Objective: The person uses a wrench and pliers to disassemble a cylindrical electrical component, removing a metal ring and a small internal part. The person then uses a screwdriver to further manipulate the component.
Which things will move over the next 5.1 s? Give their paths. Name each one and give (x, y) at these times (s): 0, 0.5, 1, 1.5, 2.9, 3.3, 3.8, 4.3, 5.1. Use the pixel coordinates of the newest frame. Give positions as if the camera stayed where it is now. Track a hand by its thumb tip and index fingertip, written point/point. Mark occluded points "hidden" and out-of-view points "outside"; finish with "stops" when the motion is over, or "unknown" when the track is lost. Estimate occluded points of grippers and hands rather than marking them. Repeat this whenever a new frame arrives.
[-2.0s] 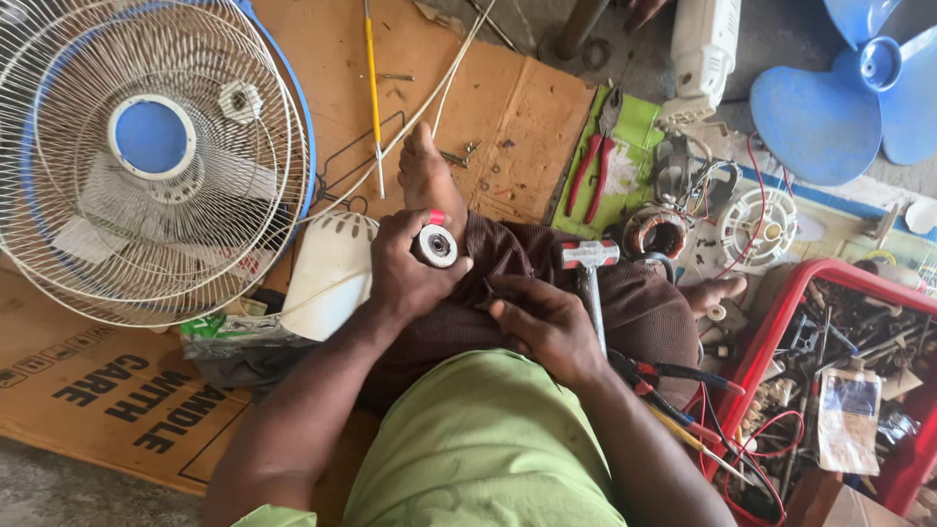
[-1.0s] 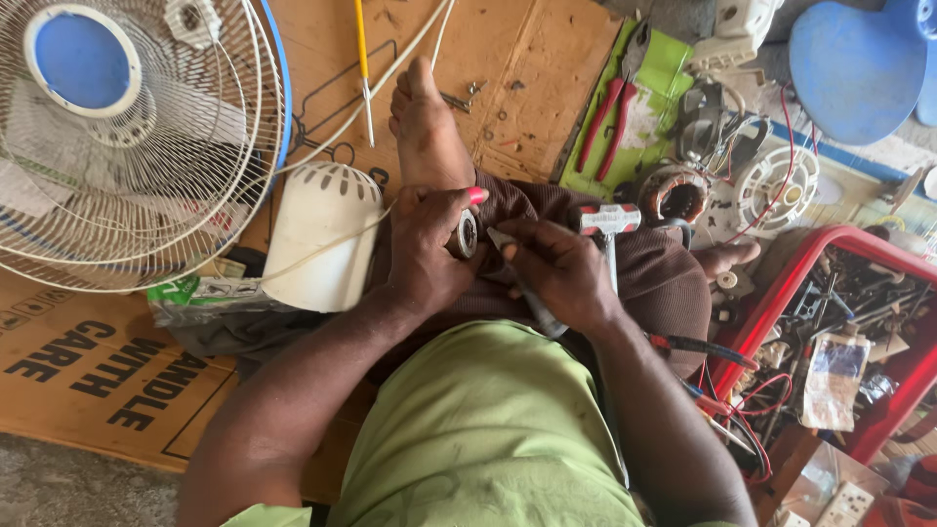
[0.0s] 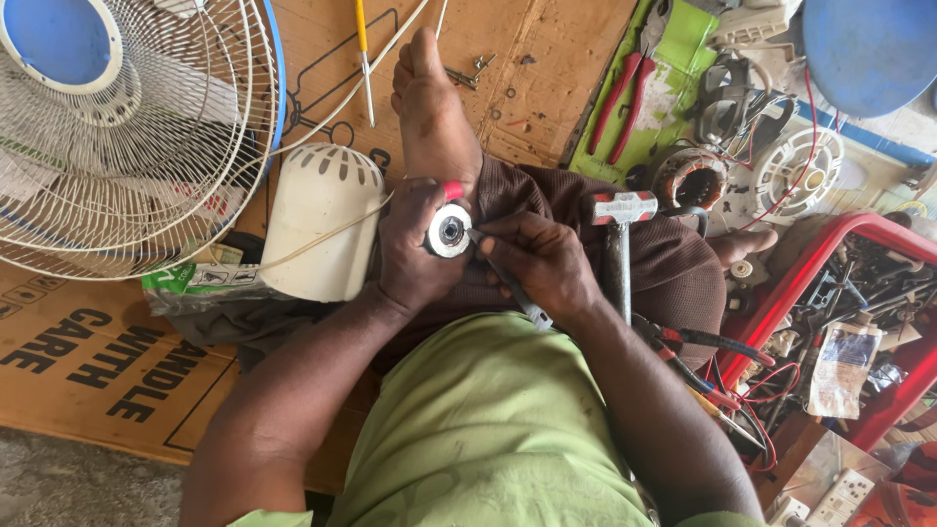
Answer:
cylindrical metal motor rotor: (449, 230) (448, 226) (446, 225) (450, 227) (440, 215) (437, 212) (444, 224) (449, 220) (452, 221)
flat steel blade: (512, 284) (511, 267) (512, 272) (511, 270) (516, 258) (505, 256) (494, 285) (505, 280) (518, 281)
left hand: (475, 222)/(460, 181) (478, 217)/(462, 172) (468, 220)/(462, 172) (477, 221)/(468, 179) (475, 208)/(468, 153) (476, 206)/(471, 149) (472, 212)/(465, 166) (470, 204)/(470, 153) (478, 205)/(468, 159)
right hand: (472, 234)/(465, 227) (455, 225)/(450, 216) (465, 224)/(462, 219) (465, 213)/(460, 207) (432, 200)/(422, 194) (431, 209)/(423, 200) (451, 231)/(445, 226) (453, 228)/(450, 217) (478, 217)/(473, 203)

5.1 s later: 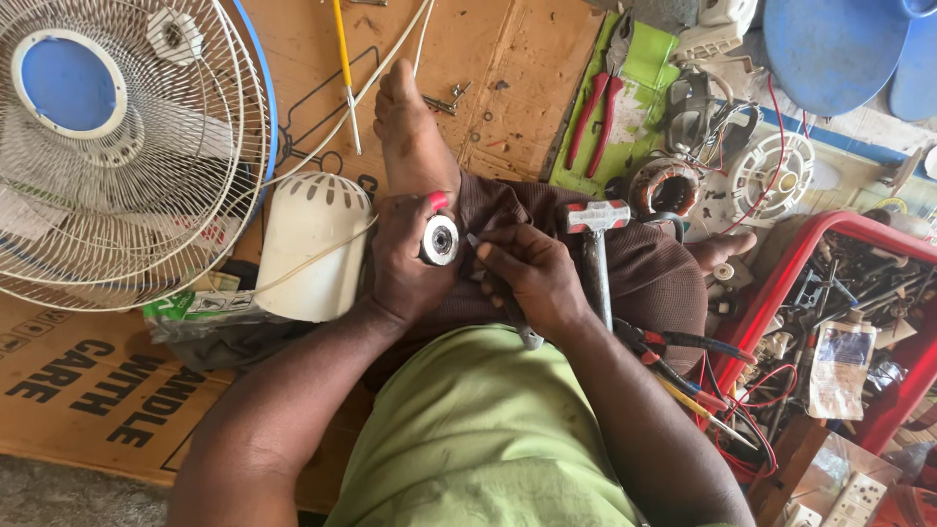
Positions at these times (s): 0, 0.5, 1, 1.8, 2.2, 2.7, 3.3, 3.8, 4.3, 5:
cylindrical metal motor rotor: (439, 240) (427, 224) (419, 208) (407, 203) (434, 236) (435, 240) (442, 243) (434, 230) (423, 226) (343, 211)
flat steel blade: (507, 296) (508, 304) (507, 303) (504, 300) (499, 281) (489, 282) (478, 275) (470, 270) (479, 248) (610, 145)
left hand: (464, 225)/(451, 180) (477, 226)/(443, 164) (478, 224)/(452, 162) (458, 241)/(455, 155) (460, 259)/(469, 196) (470, 246)/(472, 200) (471, 255)/(477, 205) (461, 236)/(469, 187) (461, 243)/(456, 181) (370, 222)/(331, 175)
right hand: (464, 236)/(460, 223) (493, 256)/(484, 235) (499, 267)/(485, 247) (488, 283)/(473, 258) (478, 295)/(474, 260) (468, 300)/(459, 263) (469, 293)/(461, 260) (445, 275)/(441, 246) (460, 237)/(451, 229) (594, 114)/(601, 81)

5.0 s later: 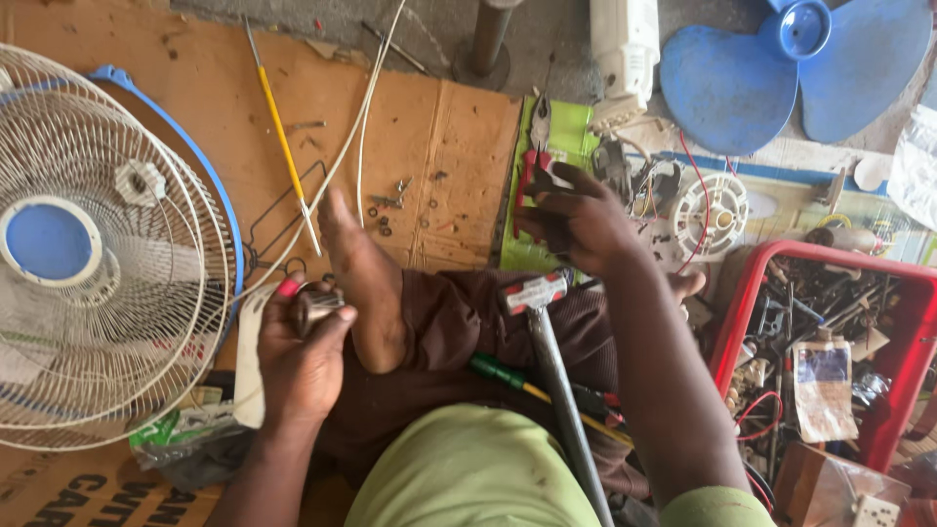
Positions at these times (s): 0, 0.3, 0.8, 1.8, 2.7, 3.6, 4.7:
cylindrical metal motor rotor: (316, 309) (316, 232) (490, 35) (516, 38) (533, 60) (539, 55) (538, 50)
flat steel blade: (545, 222) (502, 197) (469, 207) stops
red-handled pliers: (534, 161) (534, 161) (532, 168) (593, 150) outside outside outside
left hand: (343, 315)/(301, 276) (345, 260)/(295, 190) (529, 66)/outside (574, 57)/outside (574, 52)/outside (577, 52)/outside (579, 45)/outside
right hand: (534, 185)/(539, 152) (465, 198)/(487, 155) (506, 197)/(530, 176) (584, 167)/(615, 139) outside outside outside

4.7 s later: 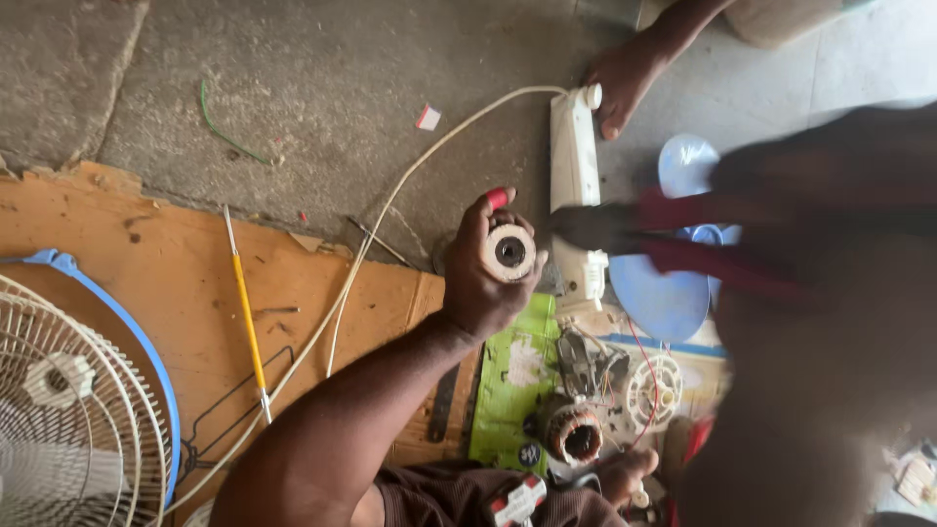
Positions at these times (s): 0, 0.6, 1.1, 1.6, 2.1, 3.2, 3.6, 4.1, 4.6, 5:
cylindrical metal motor rotor: (508, 252) (506, 251) (506, 249) (508, 251) (508, 250) (505, 249) (505, 249) (471, 203) (377, 249) (378, 292)
red-handled pliers: (688, 240) (616, 237) (660, 229) (685, 230) (602, 234) (699, 226) (701, 224) (756, 363) (653, 426) (610, 453)
left hand: (543, 250)/(508, 189) (534, 249)/(506, 189) (540, 243)/(509, 183) (544, 254)/(511, 192) (539, 249)/(508, 189) (536, 252)/(506, 192) (536, 251)/(506, 192) (512, 194)/(481, 171) (297, 196)/(408, 215) (297, 236)/(409, 263)
right hand: (698, 208)/(717, 189) (653, 225)/(669, 201) (686, 199)/(698, 175) (629, 224)/(629, 201) (626, 204)/(628, 168) (667, 195)/(640, 198) (661, 189)/(653, 196) (849, 363)/(833, 374) (666, 401)/(659, 396) (572, 446)/(582, 437)

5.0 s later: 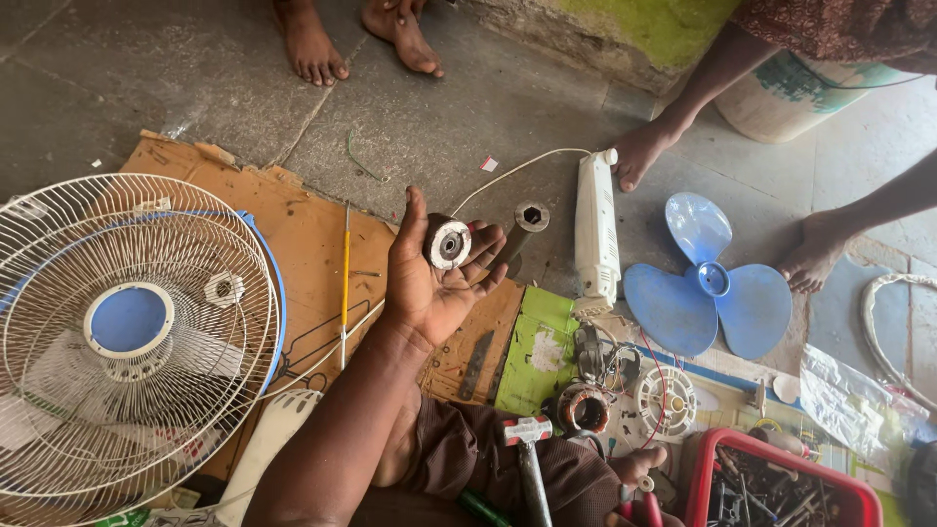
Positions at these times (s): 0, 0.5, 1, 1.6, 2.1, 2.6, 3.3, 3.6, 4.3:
cylindrical metal motor rotor: (448, 243) (433, 256) (426, 261) (420, 268) (489, 395) (496, 451) (475, 458) (475, 463) (471, 470)
red-handled pliers: (638, 501) (594, 506) (581, 511) stops
left hand: (407, 195)/(471, 228) (389, 209)/(466, 238) (382, 216)/(449, 245) (381, 233)/(443, 253) (470, 335)/(510, 380) (499, 413)/(505, 429) (478, 407)/(496, 417) (485, 409)/(491, 429) (491, 422)/(474, 414)
right hand: (598, 484)/(609, 482) (569, 503)/(581, 502) (555, 507)/(563, 506) (552, 516)/(561, 502) (521, 465)/(536, 409) (512, 469)/(505, 440) (492, 486)/(486, 461) (498, 484)/(485, 468) (484, 480)/(482, 467)

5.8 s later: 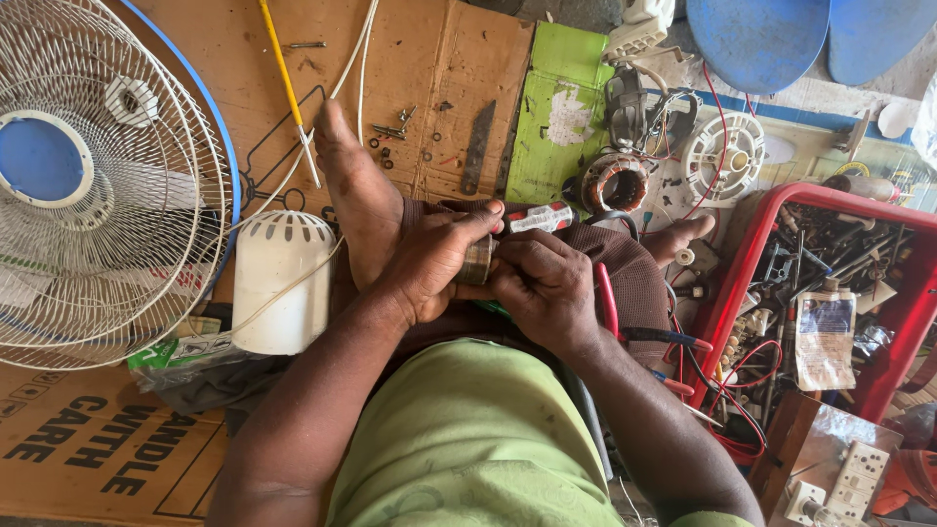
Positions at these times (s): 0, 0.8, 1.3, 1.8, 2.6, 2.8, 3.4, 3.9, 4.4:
cylindrical metal motor rotor: (474, 259) (441, 277) (450, 270) (463, 267) (469, 273) (470, 275) (444, 264) (388, 258) (416, 276)
left hand: (493, 205)/(502, 230) (439, 226)/(524, 221) (448, 227)/(513, 199) (470, 230)/(496, 175) (486, 243)/(500, 174) (487, 248)/(501, 179) (457, 262)/(454, 179) (425, 274)/(365, 203) (466, 275)/(386, 211)
right hand: (502, 268)/(499, 254) (610, 201)/(602, 196) (590, 211)/(586, 194) (496, 282)/(491, 252) (494, 270)/(490, 249) (498, 274)/(494, 253) (470, 267)/(459, 234) (460, 146)/(466, 124) (471, 157)/(511, 131)

